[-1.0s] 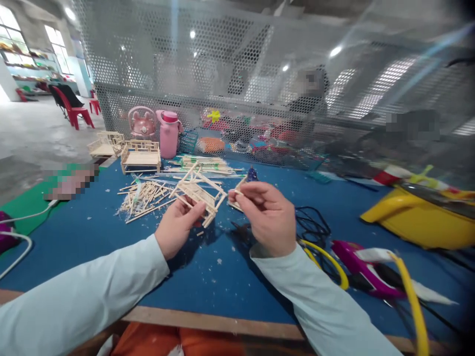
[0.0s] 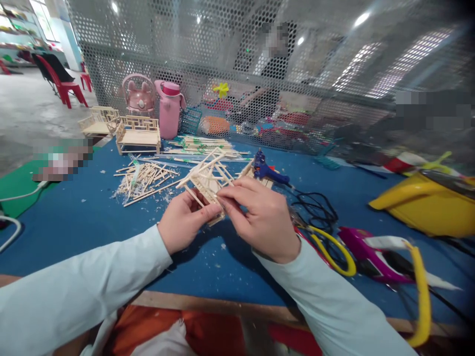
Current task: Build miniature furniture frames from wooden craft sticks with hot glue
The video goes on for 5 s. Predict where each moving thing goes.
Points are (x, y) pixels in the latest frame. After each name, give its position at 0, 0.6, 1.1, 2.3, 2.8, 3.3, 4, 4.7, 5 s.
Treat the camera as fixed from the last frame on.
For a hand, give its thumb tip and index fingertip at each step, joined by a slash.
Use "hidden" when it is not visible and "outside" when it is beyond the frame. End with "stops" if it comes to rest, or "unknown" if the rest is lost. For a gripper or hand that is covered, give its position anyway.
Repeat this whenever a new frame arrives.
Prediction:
miniature wooden stick furniture frame: (207, 184) (208, 185) (210, 185) (194, 175) (191, 178) (191, 175) (186, 174) (194, 182) (203, 180)
tiny cut wooden stick piece: (217, 196) (217, 197) (217, 196) hidden (229, 194) (215, 186) (198, 176) (204, 184) hidden
left hand: (232, 205)/(218, 203) (225, 198)/(210, 199) (204, 202)/(199, 203) (192, 181)/(195, 183) (193, 182)/(197, 187) (192, 181)/(198, 185) (192, 180)/(200, 182) (201, 188)/(210, 194) (198, 172)/(207, 139)
right hand: (225, 196)/(217, 199) (225, 199)/(218, 203) (223, 197)/(216, 201) (205, 222)/(202, 223) (228, 194)/(224, 186) unknown

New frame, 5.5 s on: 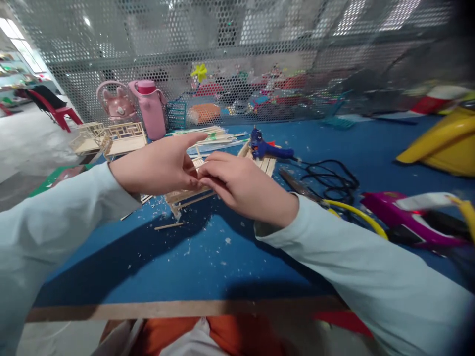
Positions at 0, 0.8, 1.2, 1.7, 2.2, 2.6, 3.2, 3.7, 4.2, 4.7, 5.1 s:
tiny cut wooden stick piece: hidden (199, 174) (189, 171) hidden hidden hidden hidden hidden hidden hidden (232, 289)
left hand: (199, 177)/(211, 143) (202, 187)/(200, 146) (200, 189)/(198, 163) (201, 198)/(215, 185) (191, 195)/(208, 184) (192, 197)/(215, 178) (206, 201)/(218, 176) (193, 208)/(193, 204) (197, 201)/(192, 206) (197, 203)/(196, 202) (197, 202)/(198, 202)
right hand: (203, 178)/(200, 185) (200, 164)/(198, 171) (191, 169)/(192, 177) (207, 199)/(211, 201) (221, 189)/(219, 193) (204, 200)/(210, 196) (209, 197)/(214, 202) (199, 200)/(200, 203) (201, 200)/(201, 202) (258, 185)/(253, 174) (230, 285)/(224, 251)

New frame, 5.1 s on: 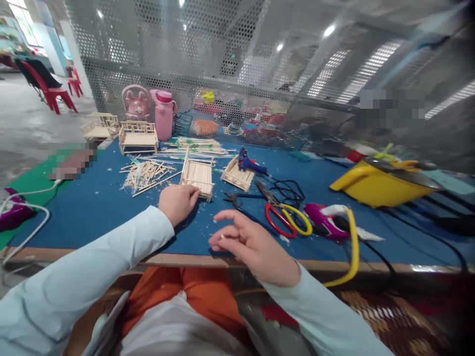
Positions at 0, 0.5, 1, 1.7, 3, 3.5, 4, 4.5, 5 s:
tiny cut wooden stick piece: (222, 236) hidden hidden hidden hidden (215, 188) (210, 188) (205, 189) hidden
right hand: (222, 232)/(219, 217) (210, 190)/(207, 186) (204, 188)/(204, 189) (203, 189)/(206, 192) (209, 190)/(211, 195) (217, 188)/(212, 190) (212, 188)/(209, 189) (208, 189)/(209, 192) (206, 187)/(207, 192)

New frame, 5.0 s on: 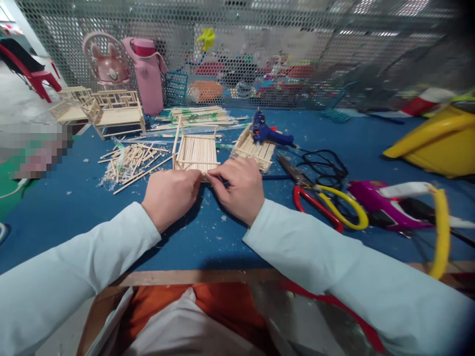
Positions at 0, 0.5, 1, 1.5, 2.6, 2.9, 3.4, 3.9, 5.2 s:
tiny cut wooden stick piece: hidden hidden hidden (206, 172) hidden hidden (202, 194) stops
left hand: (196, 177)/(191, 184) (197, 177)/(192, 185) (197, 178)/(192, 185) (198, 177)/(192, 185) (198, 177)/(192, 179) (197, 176)/(193, 177) (204, 198)/(192, 203) (177, 162)/(175, 153) (204, 167)/(227, 142)
right hand: (207, 174)/(210, 179) (210, 174)/(210, 180) (209, 175)/(209, 178) (208, 176)/(206, 174) (240, 158)/(232, 157) (240, 154)/(231, 153) (235, 152)/(234, 143) (224, 165)/(222, 168) (226, 185)/(220, 170)

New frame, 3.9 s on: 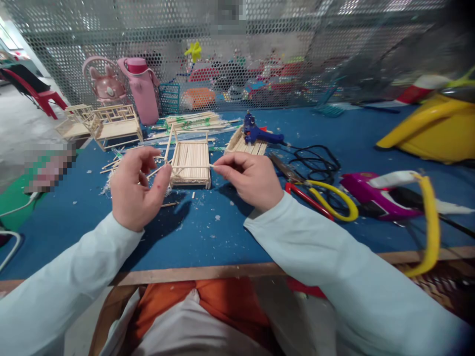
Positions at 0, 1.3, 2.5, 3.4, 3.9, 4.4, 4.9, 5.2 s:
tiny cut wooden stick piece: (193, 195) (193, 195) (193, 195) (193, 195) (193, 205) (193, 216) (178, 193) (198, 174)
left hand: (168, 168)/(166, 161) (196, 171)/(217, 147) (198, 173)/(220, 146) (186, 166)/(193, 148) (199, 197)/(189, 200) (185, 215)/(190, 219) (188, 187)/(190, 186) (194, 178)/(197, 174)
right hand: (213, 168)/(212, 171) (218, 187)/(211, 173) unknown

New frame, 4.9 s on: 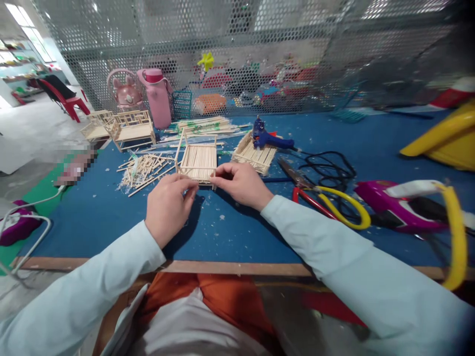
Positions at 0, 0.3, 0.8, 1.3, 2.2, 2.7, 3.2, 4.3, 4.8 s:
tiny cut wooden stick piece: (186, 192) (206, 175) stops
left hand: (195, 187)/(198, 186) (201, 179)/(204, 175) (201, 178)/(204, 177) (200, 177)/(202, 178) (199, 176)/(202, 178) (201, 177)/(203, 178) (198, 177)/(202, 181) (199, 176)/(201, 176) (197, 176)/(200, 173)

